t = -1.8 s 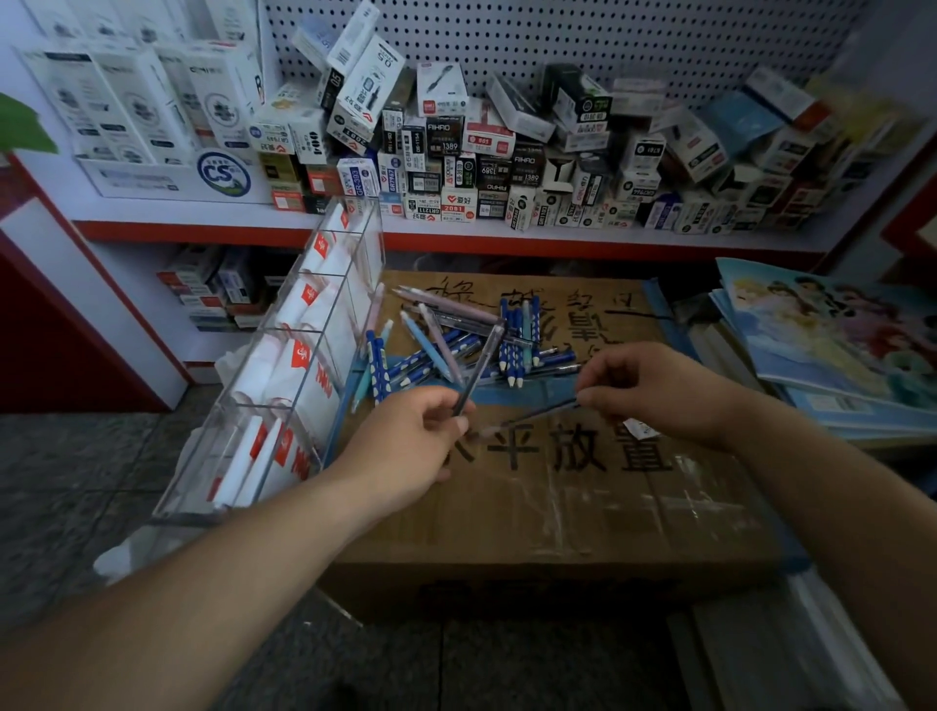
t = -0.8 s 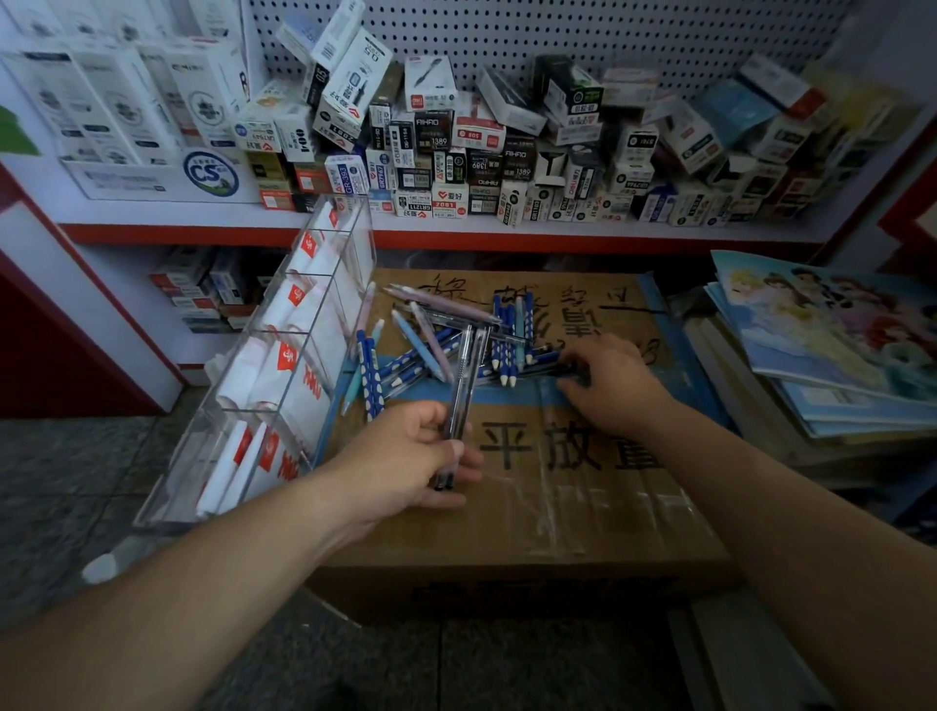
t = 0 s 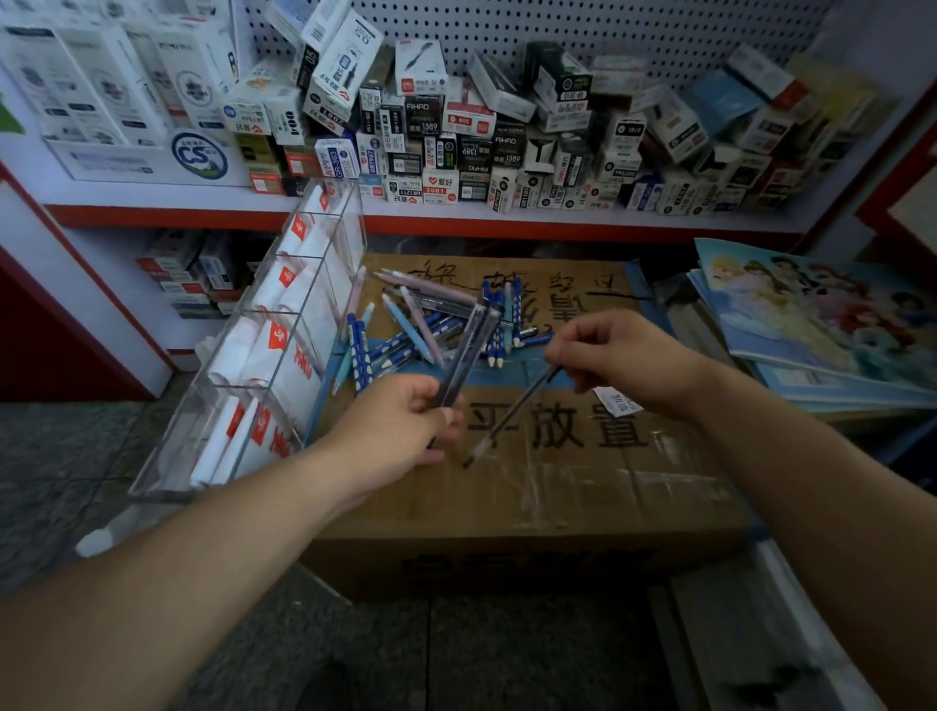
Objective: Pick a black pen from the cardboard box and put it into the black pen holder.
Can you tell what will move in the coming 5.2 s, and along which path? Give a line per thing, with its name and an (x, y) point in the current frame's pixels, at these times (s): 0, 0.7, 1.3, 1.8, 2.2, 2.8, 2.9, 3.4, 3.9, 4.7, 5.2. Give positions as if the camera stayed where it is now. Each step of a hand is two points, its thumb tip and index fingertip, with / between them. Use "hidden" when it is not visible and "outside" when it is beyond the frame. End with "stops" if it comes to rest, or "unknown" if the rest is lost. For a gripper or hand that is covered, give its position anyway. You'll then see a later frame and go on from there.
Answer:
bunch of black pens: (464, 364) (453, 382) (457, 373) (455, 373) (454, 369) (449, 369) (459, 379) (444, 375) (428, 370) (472, 353) outside
black pen: hidden hidden (506, 372) (505, 378) (500, 378) (510, 385) (487, 393) hidden hidden hidden hidden
black pen: hidden hidden hidden hidden hidden hidden hidden (476, 316) (469, 316) (577, 355) outside
dark blue dotted pen: hidden hidden (501, 376) (513, 391) stops
left hand: (450, 415)/(469, 399) (451, 435)/(464, 408) (451, 432)/(462, 405) (450, 429)/(457, 400) (449, 424)/(460, 400) (455, 423)/(464, 396) (465, 431)/(478, 405) (452, 431)/(451, 396) (438, 418)/(422, 383) (482, 408)/(479, 375) outside
right hand: (546, 351)/(548, 366) (536, 324)/(530, 317) (531, 385)/(536, 371) (523, 389)/(529, 372) (528, 381)/(533, 369) (535, 316)/(537, 319) (507, 331)/(509, 334) (505, 310)/(512, 302) (486, 323)/(495, 312) (611, 332)/(608, 336) outside

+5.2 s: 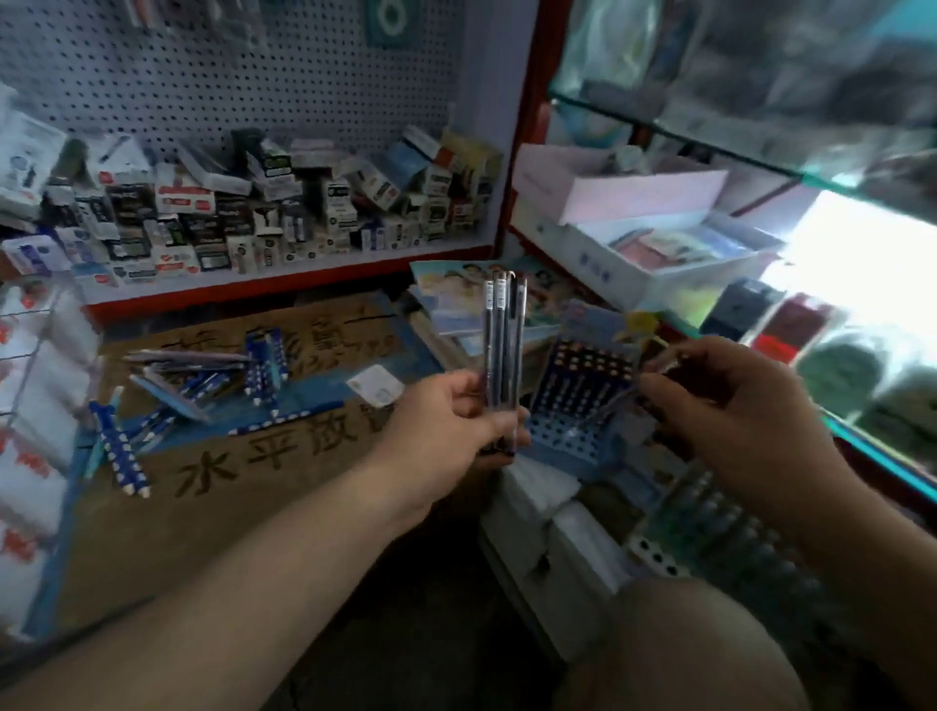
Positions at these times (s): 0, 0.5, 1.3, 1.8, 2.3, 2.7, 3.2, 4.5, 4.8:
bunch of black pens: (504, 359) (915, 519) (910, 676) (935, 690) outside outside outside outside outside
black pen: (630, 388) outside outside outside hidden hidden hidden hidden hidden
left hand: (510, 416)/(514, 395) (928, 608)/(933, 571) outside outside outside outside outside outside outside
right hand: (636, 384)/(642, 379) outside outside outside outside outside outside outside outside

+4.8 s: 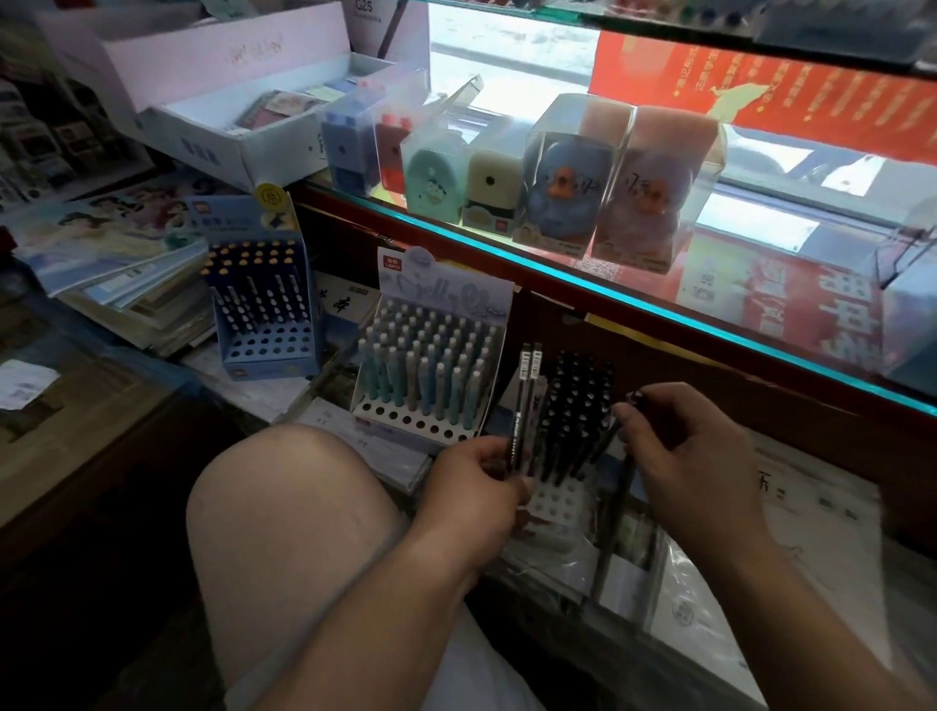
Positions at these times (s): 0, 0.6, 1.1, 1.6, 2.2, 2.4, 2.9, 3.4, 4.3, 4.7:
bunch of black pens: (524, 412) (524, 412) (552, 444) (501, 407) (517, 408) (524, 409) hidden hidden hidden hidden
black pen: (603, 440) (588, 455) hidden hidden hidden hidden hidden hidden hidden hidden
black pen: hidden hidden (567, 430) (572, 446) (549, 457) (552, 459) hidden hidden hidden hidden
black pen: hidden hidden hidden hidden hidden hidden (566, 444) (580, 465) (556, 471) hidden
left hand: (531, 476)/(535, 445) (533, 481)/(538, 450) (545, 496)/(553, 463) (518, 465)/(502, 432) (516, 465)/(510, 444) (521, 470)/(513, 447) (539, 494)/(548, 470) (526, 494)/(521, 463) (531, 500)/(523, 464) (496, 420)/(494, 387)
right hand: (619, 410)/(622, 402) (586, 435)/(607, 422) (586, 383)/(582, 357) (578, 424)/(581, 395) (550, 442)/(554, 421) (548, 448)/(556, 433) (584, 404)/(581, 390) (583, 452)/(576, 439) (553, 465)/(563, 453) (523, 444)/(536, 401)

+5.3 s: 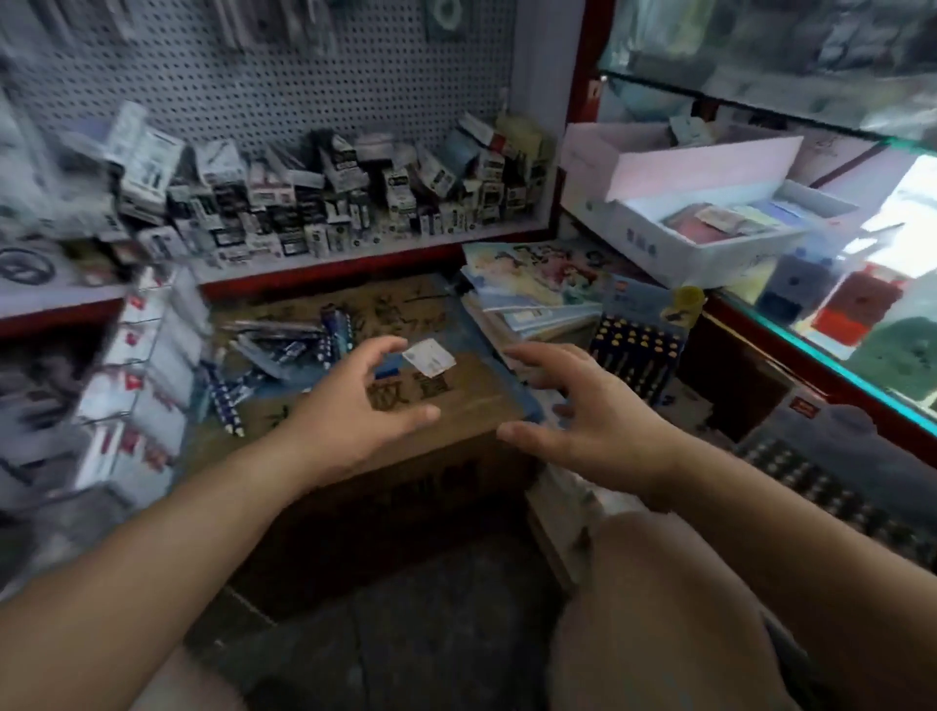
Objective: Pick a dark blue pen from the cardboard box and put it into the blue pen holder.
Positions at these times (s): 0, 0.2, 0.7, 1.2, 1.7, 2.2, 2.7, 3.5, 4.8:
dark blue dotted pen: hidden (346, 382) (346, 382) (333, 387) (302, 373) (280, 372) (264, 377) hidden hidden
dark blue dotted pen: hidden hidden hidden hidden hidden (334, 318) (285, 330) hidden hidden
left hand: (446, 411)/(415, 340) (355, 396)/(319, 336) (280, 390)/(242, 353) (288, 399)/(262, 365) (292, 395)/(302, 395) (279, 394)/(289, 393) (267, 385)/(279, 373) (272, 393)/(278, 382) (286, 391)/(291, 382)
right hand: (498, 427)/(501, 344) (390, 398)/(395, 328) (328, 387)/(328, 336) (357, 382)/(358, 381) (296, 348)/(298, 347) (328, 336)/(344, 337) (302, 347)/(303, 340) (317, 366)/(340, 356) (329, 346)/(334, 343)

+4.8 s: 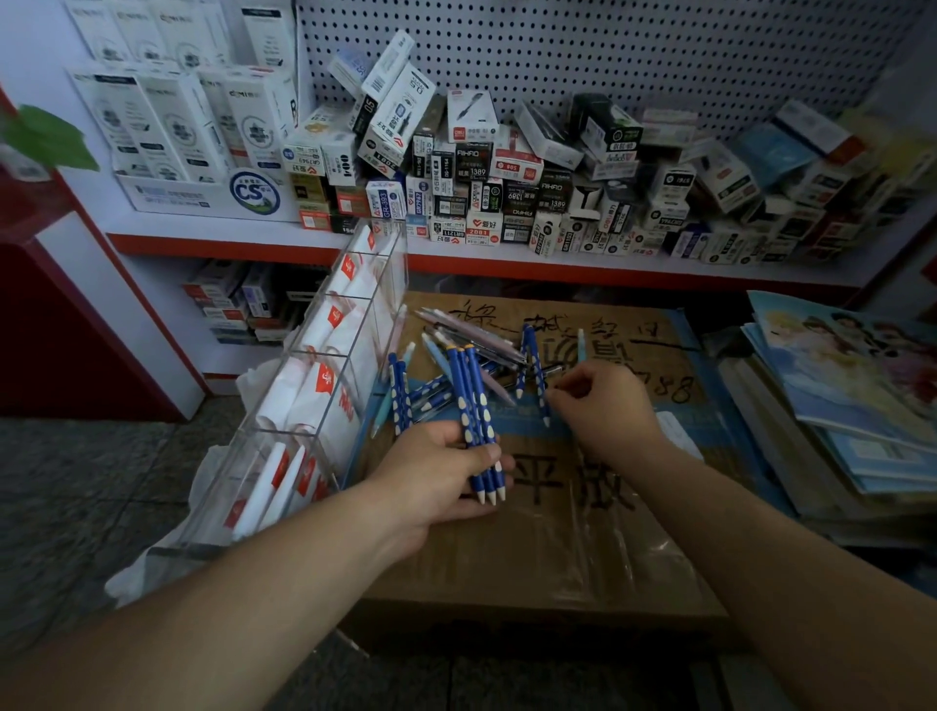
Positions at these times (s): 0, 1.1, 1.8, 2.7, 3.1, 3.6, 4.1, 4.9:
bunch of dark blue dotted pens: (477, 425) (471, 412) (462, 424) (549, 431) (758, 479) outside stops
dark blue dotted pen: (537, 377) (484, 409) hidden hidden hidden hidden hidden hidden
dark blue dotted pen: (521, 364) (521, 364) (522, 358) (703, 405) outside outside outside outside
left hand: (495, 450)/(502, 437) (495, 442)/(498, 426) (486, 453)/(481, 425) (573, 466)/(572, 444) (783, 533)/(781, 505) outside outside outside
right hand: (547, 388)/(555, 388) (492, 459)/(501, 449) (505, 375)/(532, 387) (655, 474)/(658, 440) outside outside outside outside

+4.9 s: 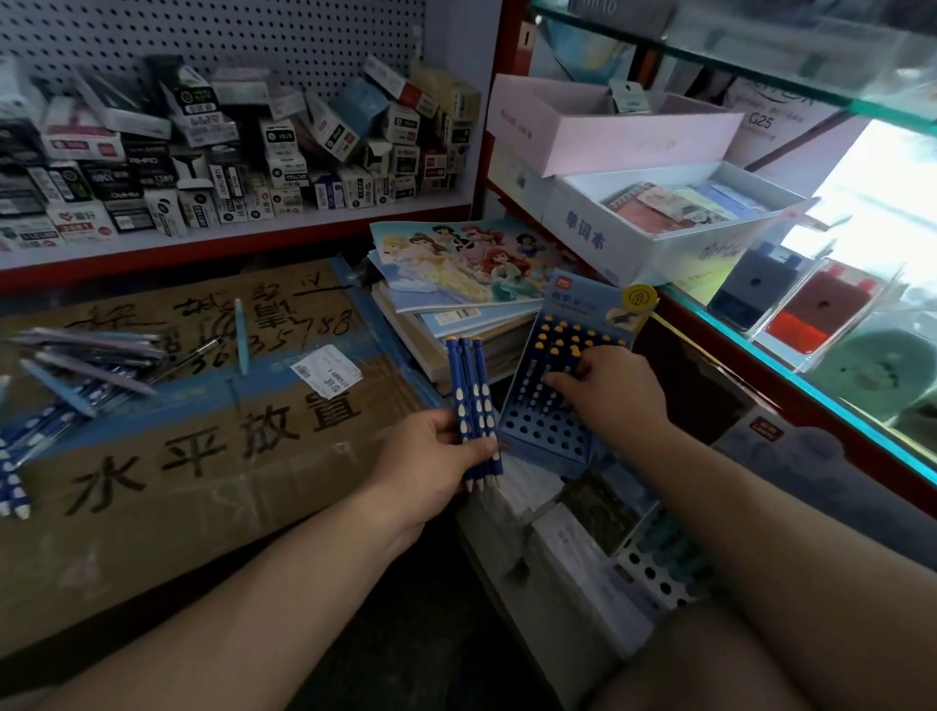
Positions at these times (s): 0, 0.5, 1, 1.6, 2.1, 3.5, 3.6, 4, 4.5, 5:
bunch of dark blue dotted pens: (473, 412) (489, 421) (484, 408) (479, 414) (482, 419) (482, 431) (481, 431) (481, 430) (488, 433) (493, 431)
dark blue dotted pen: hidden hidden (556, 375) (592, 377) (581, 384) hidden hidden hidden hidden hidden
dark blue dotted pen: hidden hidden hidden hidden hidden (607, 380) (604, 381) (596, 389) (588, 400) hidden
left hand: (496, 445)/(495, 424) (508, 460)/(509, 436) (502, 453)/(508, 431) (496, 451)/(498, 429) (498, 455)/(500, 434) (497, 471)/(502, 444) (496, 470)/(501, 443) (497, 470)/(501, 444) (501, 473)/(509, 445) (510, 478)/(520, 452)
right hand: (546, 370)/(578, 388) (521, 364)/(520, 383) (570, 340)/(571, 345) (595, 351)/(597, 358) (579, 362)/(586, 370) (614, 353)/(616, 355) (610, 356)/(613, 359) (598, 367)/(608, 372) (586, 383)/(605, 402) (534, 377)/(534, 387)

